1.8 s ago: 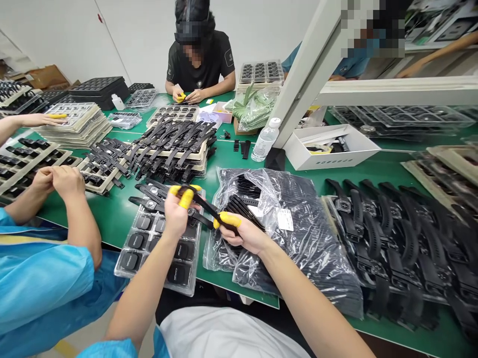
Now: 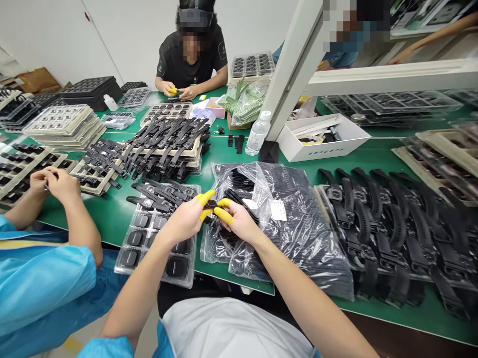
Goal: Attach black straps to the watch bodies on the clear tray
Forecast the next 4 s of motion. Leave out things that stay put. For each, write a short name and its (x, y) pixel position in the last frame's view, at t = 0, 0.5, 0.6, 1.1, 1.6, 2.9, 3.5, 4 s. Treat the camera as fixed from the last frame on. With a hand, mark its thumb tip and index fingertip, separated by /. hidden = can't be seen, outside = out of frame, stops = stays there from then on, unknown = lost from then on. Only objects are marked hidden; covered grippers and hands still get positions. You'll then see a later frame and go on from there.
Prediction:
black watch body: (210, 205) (182, 227) stops
black watch body: (159, 223) (157, 221) (156, 221) (154, 219) (155, 220) (215, 202) stops
black watch straps: (223, 211) (198, 232) (197, 231) (203, 234) stops
black watch straps: hidden hidden hidden (240, 198) (242, 198) (229, 210) stops
left hand: (203, 210)/(213, 192) (167, 217)/(170, 220) (169, 217)/(172, 220) (161, 224)/(161, 222) (160, 225)/(160, 227) (208, 205)/(222, 193) (212, 205)/(221, 195) (211, 207)/(221, 198)
right hand: (212, 209)/(215, 210) (204, 233)/(199, 230) (204, 235)/(200, 232) (239, 196)/(238, 190) (244, 196)/(239, 195) (220, 205)/(220, 210) stops

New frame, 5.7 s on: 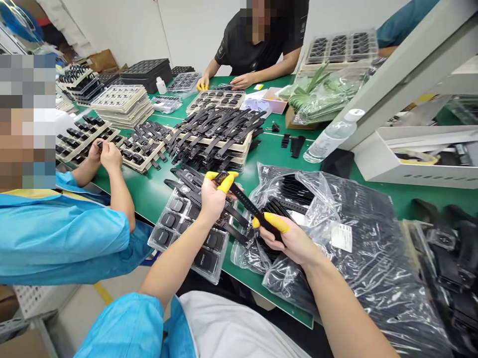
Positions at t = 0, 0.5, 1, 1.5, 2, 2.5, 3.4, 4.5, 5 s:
black watch body: (220, 179) (213, 176) (262, 211) (265, 208) (265, 209) (263, 211) (227, 200) (201, 210) (201, 210)
black watch straps: (249, 205) (243, 203) (274, 226) (279, 223) (277, 223) (274, 223) (242, 211) (209, 222) (209, 222)
left hand: (238, 177)/(227, 178) (227, 172)/(219, 173) (253, 216)/(271, 203) (254, 213)/(271, 202) (255, 214)/(272, 202) (258, 218)/(270, 206) (215, 195)/(220, 193) (185, 198)/(185, 196) (170, 206)/(173, 203)
right hand: (262, 214)/(261, 228) (270, 212)/(267, 221) (265, 214)/(266, 228) (270, 210)/(273, 222) (268, 210)/(270, 218) (265, 211)/(269, 219) (257, 215)/(253, 213) (280, 210)/(279, 203) (281, 210)/(276, 203)

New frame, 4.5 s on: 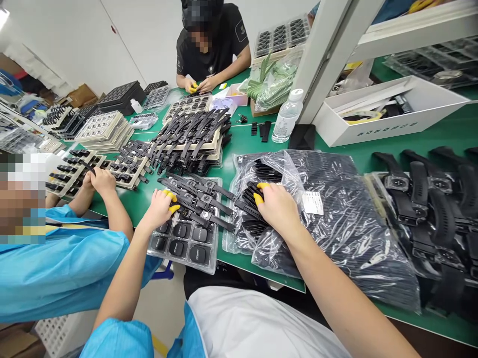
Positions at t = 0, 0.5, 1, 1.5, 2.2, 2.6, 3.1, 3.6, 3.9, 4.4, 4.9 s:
black watch body: (168, 207) (164, 207) (163, 193) (238, 195) (238, 194) (238, 193) (240, 194) (229, 192) (205, 178) (235, 193) (239, 194)
black watch straps: (258, 194) (257, 194) (262, 190) (251, 204) (251, 204) (252, 203) (254, 202) (253, 207) (230, 195) (249, 203) (251, 205)
left hand: (175, 205)/(174, 203) (163, 216)/(166, 212) (169, 196)/(164, 191) (231, 202)/(247, 189) (232, 200)/(245, 188) (233, 199)/(245, 185) (235, 202)/(243, 189) (237, 196)/(236, 192) (208, 177)/(205, 178) (233, 198)/(241, 184) (229, 201)/(244, 187)
right hand: (259, 194)/(257, 188) (259, 194)/(254, 189) (262, 183)/(262, 183) (241, 199)/(242, 204) (240, 198)/(243, 203) (244, 194)/(246, 201) (242, 194)/(248, 203) (244, 193)/(243, 199) (238, 201)/(236, 211) (240, 197)/(241, 200) (241, 200)/(243, 202)

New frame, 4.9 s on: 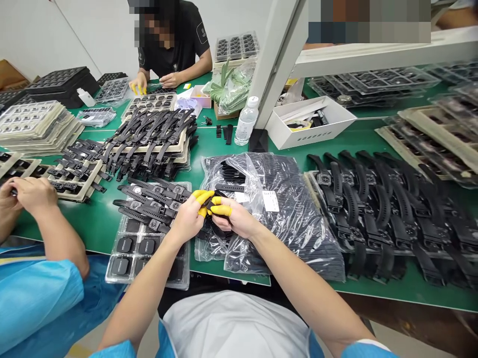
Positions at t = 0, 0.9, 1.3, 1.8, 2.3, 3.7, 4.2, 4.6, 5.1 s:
black watch body: (208, 202) (211, 200) (211, 206) (202, 203) (129, 224) stops
black watch body: (171, 250) (171, 250) (171, 250) (171, 250) (171, 250) (166, 252) (207, 202) stops
black watch straps: (221, 213) (223, 209) (221, 212) (216, 208) (115, 222) stops
left hand: (199, 208)/(213, 193) (205, 207)/(215, 190) (208, 209)/(215, 197) (188, 202)/(195, 187) (107, 227)/(117, 225) (170, 247)/(167, 249) (203, 204)/(216, 192) stops
right hand: (210, 208)/(213, 209) (212, 203)/(217, 205) (210, 206)/(217, 209) (209, 207)/(212, 209) (211, 212)/(211, 210) (216, 197)/(220, 196) (211, 207)/(213, 211) (211, 207)/(212, 211) (213, 205)/(214, 208)

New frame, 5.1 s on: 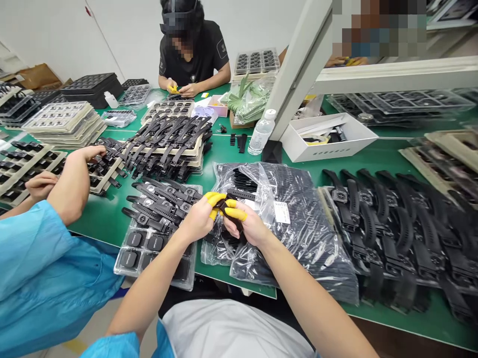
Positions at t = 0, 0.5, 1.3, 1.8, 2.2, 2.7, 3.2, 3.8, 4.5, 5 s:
black watch body: (220, 204) (222, 205) (222, 207) (217, 205) (170, 186) (218, 204) (219, 205) stops
black watch straps: (235, 218) (236, 218) (237, 219) (236, 217) (200, 199) (231, 215) stops
left hand: (213, 210)/(227, 197) (216, 209)/(228, 196) (218, 213)/(226, 201) (219, 209)/(222, 196) (180, 182)/(177, 182) (213, 211)/(227, 197) (212, 211)/(227, 198) (219, 210)/(228, 198) (217, 216)/(225, 203) (218, 215)/(226, 205)
right hand: (225, 209)/(225, 211) (227, 209)/(226, 211) (225, 207)/(231, 215) (228, 203)/(229, 210) (220, 212)/(220, 220) (221, 210)/(225, 215) stops

